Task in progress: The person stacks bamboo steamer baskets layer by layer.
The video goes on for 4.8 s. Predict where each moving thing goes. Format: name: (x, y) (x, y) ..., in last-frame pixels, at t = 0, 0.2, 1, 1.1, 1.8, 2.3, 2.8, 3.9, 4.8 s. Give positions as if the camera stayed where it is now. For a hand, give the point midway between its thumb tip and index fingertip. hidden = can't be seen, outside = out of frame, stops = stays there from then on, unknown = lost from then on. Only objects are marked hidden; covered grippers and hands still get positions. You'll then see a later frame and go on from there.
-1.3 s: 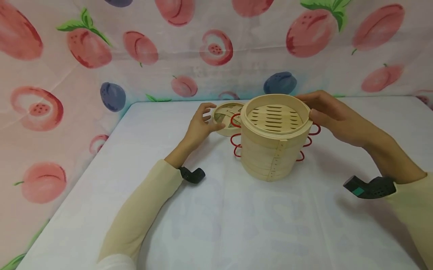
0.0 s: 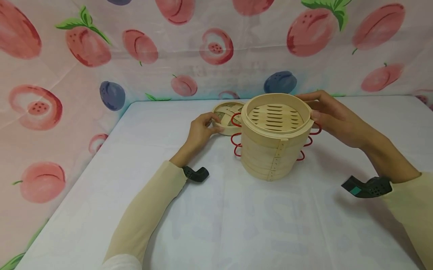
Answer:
round woven bamboo steamer lid: (229, 118) (228, 115) (224, 89) (225, 87) (228, 79) (241, 78) (256, 86) (276, 103) (282, 104)
left hand: (223, 126) (221, 123) (212, 101) (213, 99) (215, 93) (226, 96) (241, 106) (263, 120) (267, 115)
right hand: (304, 109) (304, 109) (304, 108) (303, 109) (304, 108) (304, 108) (305, 108) (305, 103) (306, 99)

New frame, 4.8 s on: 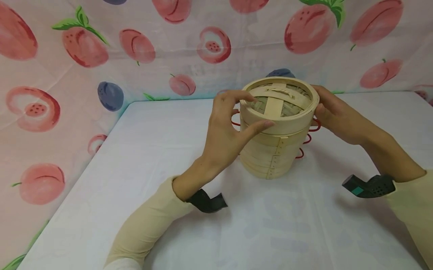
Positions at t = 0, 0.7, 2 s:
left hand: (264, 113) (252, 103) (256, 107)

